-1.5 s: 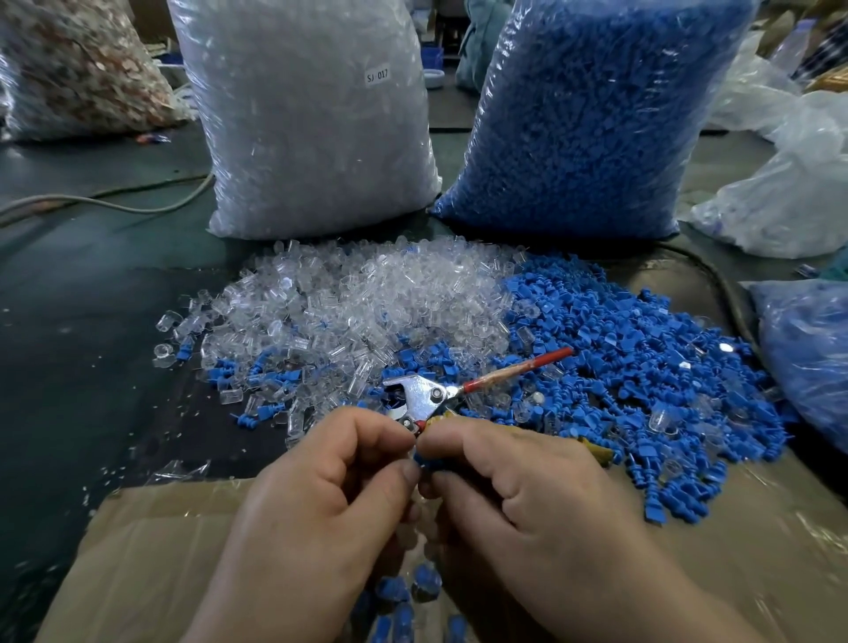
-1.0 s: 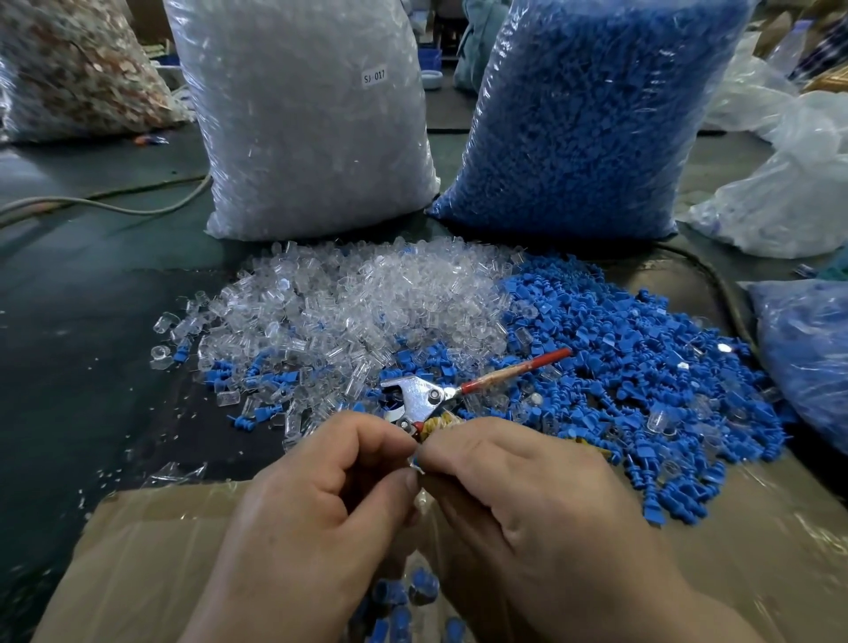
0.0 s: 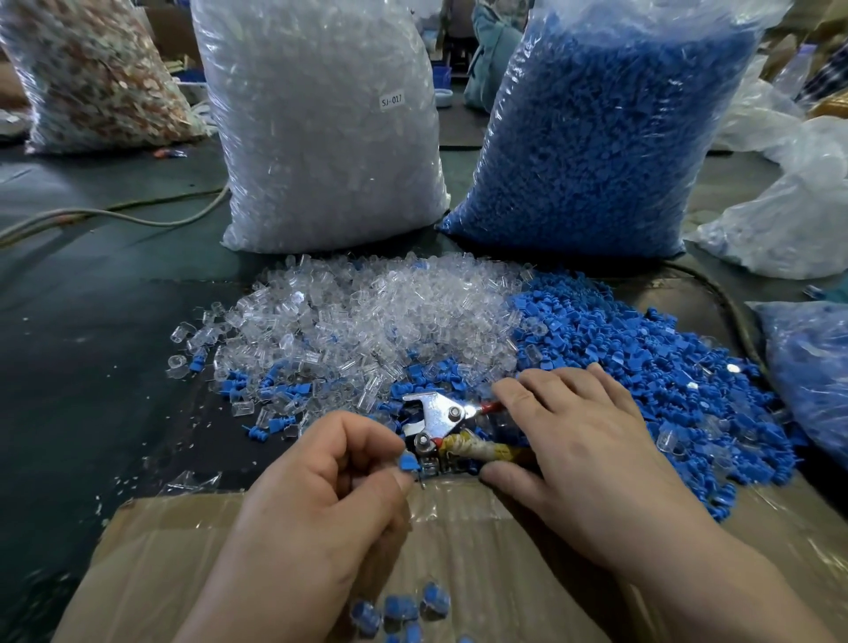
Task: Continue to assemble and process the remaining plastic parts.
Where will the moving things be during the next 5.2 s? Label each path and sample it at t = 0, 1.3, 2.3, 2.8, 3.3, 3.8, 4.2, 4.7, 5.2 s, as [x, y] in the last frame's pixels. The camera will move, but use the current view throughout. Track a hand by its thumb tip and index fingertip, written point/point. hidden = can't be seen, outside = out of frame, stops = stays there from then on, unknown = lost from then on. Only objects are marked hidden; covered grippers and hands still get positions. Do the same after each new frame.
metal pliers with red and yellow handles: [474, 424] [478, 450] [490, 427] [496, 415] stops
small blue and clear plastic part: [408, 461] [385, 443] [412, 481] [420, 489] [453, 519] hidden hidden hidden hidden
left hand: [412, 484]/[405, 452] [384, 481]/[385, 430] [401, 480]/[413, 454] [435, 436]/[423, 474] [464, 506]/[448, 515] [422, 563]/[404, 523] [411, 491]/[397, 418] [409, 497]/[406, 443] [412, 491]/[409, 447]
right hand: [476, 462]/[484, 385] [457, 508]/[467, 425] [462, 451]/[485, 406] [438, 476]/[449, 491] [445, 501]/[459, 551] [438, 476]/[443, 427] [404, 486]/[422, 443] [420, 474]/[423, 445] [696, 599]/[666, 525]

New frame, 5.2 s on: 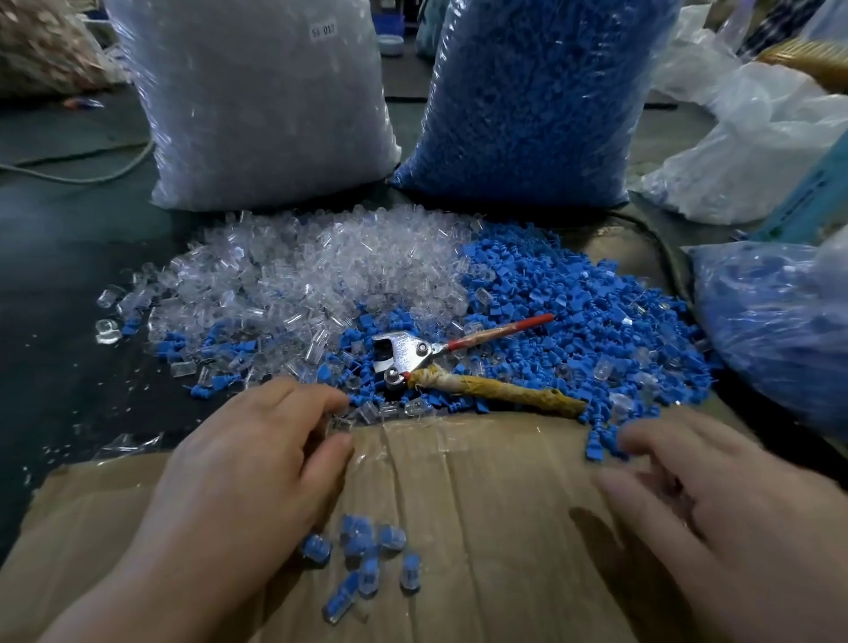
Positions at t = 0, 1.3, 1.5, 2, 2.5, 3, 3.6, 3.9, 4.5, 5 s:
metal pliers with red and yellow handles: [448, 361] [448, 361] [448, 361] [448, 361] [448, 361] [448, 361] [447, 313] [407, 371] [411, 389] [435, 376]
small blue and clear plastic part: hidden [353, 413] [360, 408] [356, 399] [362, 407] [361, 414] [343, 397] [316, 375] [323, 385] [306, 368]
left hand: [360, 430]/[359, 392] [354, 431]/[361, 407] [356, 416]/[361, 399] [344, 411]/[340, 399] [376, 425]/[367, 404] [359, 434]/[355, 414] [338, 414]/[330, 401] [328, 395]/[310, 378] [327, 410]/[316, 384] [315, 380]/[291, 369]
right hand: [608, 488]/[592, 437] [487, 427]/[468, 413] [475, 403]/[468, 406] [358, 409]/[357, 385] [360, 416]/[346, 408] [436, 384]/[448, 286] [449, 335]/[455, 296] [394, 404]/[412, 359] [385, 414]/[407, 379] [403, 407]/[432, 365]

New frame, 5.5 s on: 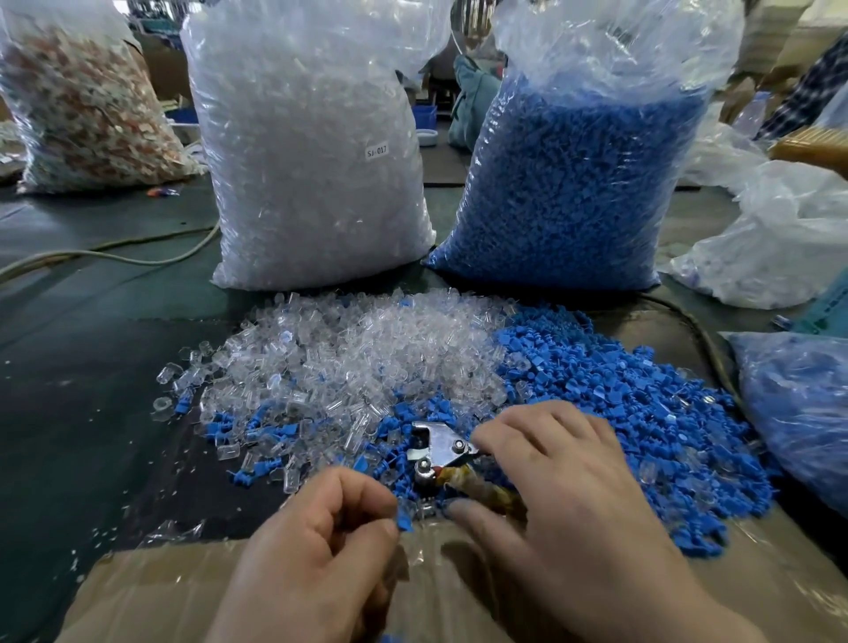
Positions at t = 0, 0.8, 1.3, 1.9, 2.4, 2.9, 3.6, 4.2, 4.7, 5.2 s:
small blue and clear plastic part: [403, 520] [412, 513] [392, 498] [368, 480] [396, 577] [409, 620] stops
left hand: [397, 525]/[404, 518] [400, 504]/[410, 497] unknown
right hand: [446, 502]/[465, 450] [426, 507]/[437, 522] unknown

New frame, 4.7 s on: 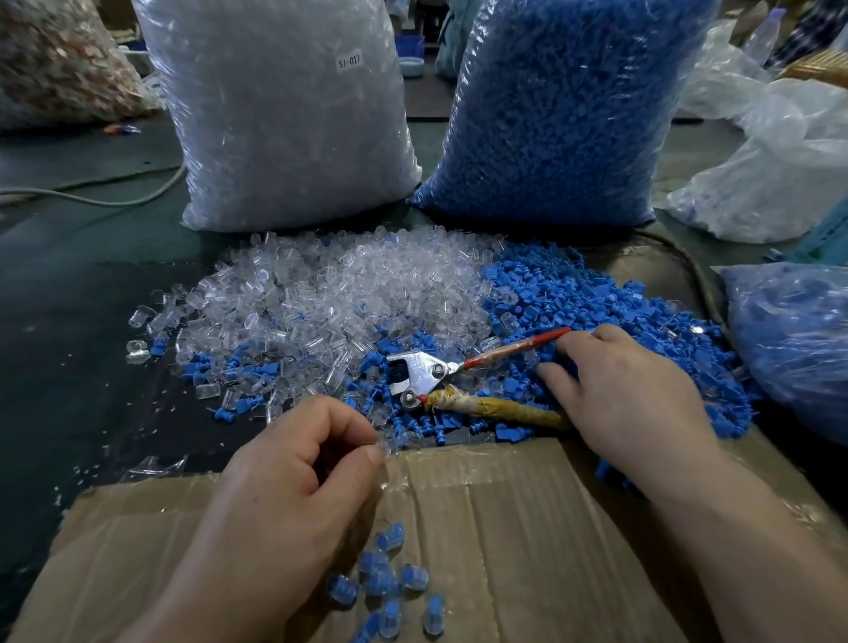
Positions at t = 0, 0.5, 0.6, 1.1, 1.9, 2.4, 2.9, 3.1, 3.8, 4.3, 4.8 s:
metal pliers with red and yellow handles: [464, 381] [464, 381] [464, 381] [464, 381] [464, 381] [464, 381] [464, 381] [464, 381] [464, 381] [461, 384] [440, 407]
small blue and clear plastic part: [382, 448] [380, 441] [381, 441] [376, 438] [376, 425] [387, 428] [393, 440] [395, 435] [382, 441] [372, 434] [353, 413]
left hand: [385, 454]/[387, 435] [375, 451]/[374, 429] [375, 452]/[374, 431] [368, 445]/[368, 423] [368, 443]/[371, 438] [384, 441]/[380, 432] [387, 456]/[386, 434] [385, 460]/[388, 429] [384, 448]/[370, 441] [365, 449]/[365, 443] [343, 426]/[344, 417]
right hand: [534, 351]/[550, 357] [449, 415]/[452, 424] [449, 423]/[450, 428] [481, 400]/[471, 396] [434, 435]/[394, 418] [446, 426]/[417, 391] [391, 451]/[414, 447] [401, 450]/[400, 444] [458, 416]/[461, 311] [477, 411]/[470, 349] [462, 450]/[456, 391]

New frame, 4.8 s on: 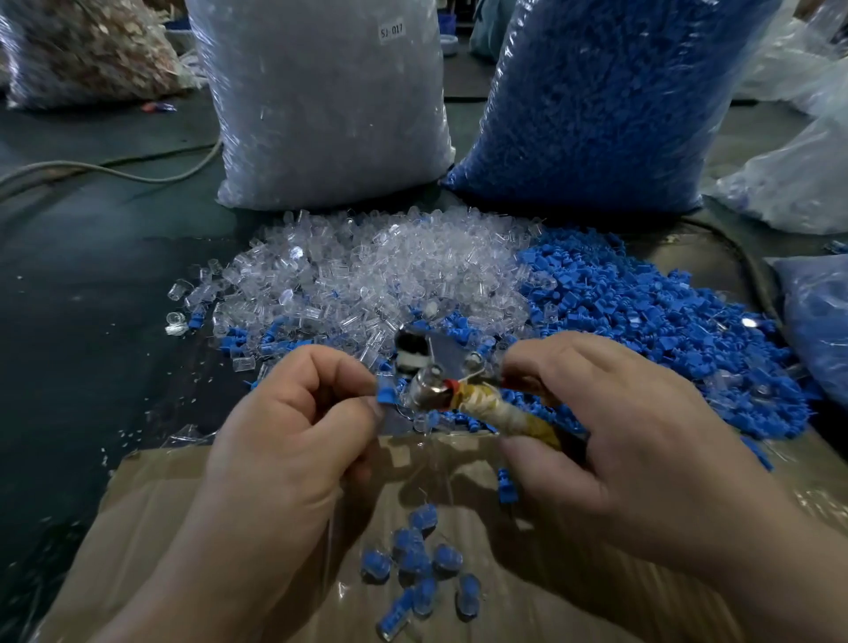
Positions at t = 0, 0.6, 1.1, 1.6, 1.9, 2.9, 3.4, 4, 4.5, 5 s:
metal pliers with red and yellow handles: [488, 388] [484, 411] [488, 416] [517, 359] [513, 338] [533, 373] stops
small blue and clear plastic part: [386, 394] [388, 400] [387, 402] [413, 423] [422, 418] [450, 443] [430, 539] hidden hidden hidden
left hand: [375, 406]/[378, 396] [387, 415]/[386, 393] [389, 425]/[384, 396] [398, 431]/[404, 416] [416, 424]/[414, 401] [450, 447]/[438, 445] [431, 514]/[425, 501] [346, 394]/[332, 386] [376, 418]/[371, 399] [376, 412]/[361, 406]
right hand: [501, 436]/[493, 376] [494, 462]/[472, 379] [482, 457]/[475, 391] [503, 396]/[526, 329] [463, 412]/[470, 375] [443, 439]/[485, 517] outside [479, 497]/[500, 515] [454, 376]/[452, 392] [514, 348]/[507, 346]

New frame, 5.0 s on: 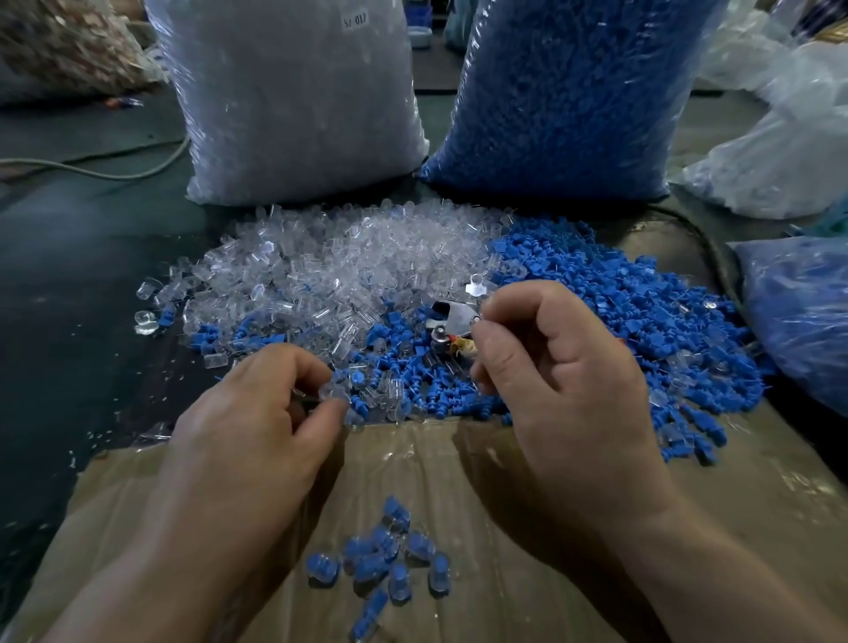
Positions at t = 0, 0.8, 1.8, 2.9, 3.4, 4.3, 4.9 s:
metal pliers with red and yellow handles: [470, 327] [470, 327] [470, 327] [470, 327] [500, 346] [448, 387] [446, 387]
small blue and clear plastic part: [333, 395] [392, 394] [397, 409] [391, 398] [365, 391] [351, 381] [348, 383]
left hand: [349, 400]/[334, 395] [397, 435]/[382, 378] [402, 431]/[413, 377] [421, 444]/[396, 398] [368, 428]/[364, 384] [351, 407]/[355, 370] [369, 397]/[345, 371]
right hand: [478, 330]/[471, 329] [414, 401]/[398, 380] [399, 421]/[402, 410] [385, 437]/[395, 415] [498, 376]/[524, 288] [466, 433]/[451, 357] [459, 437]/[451, 387]

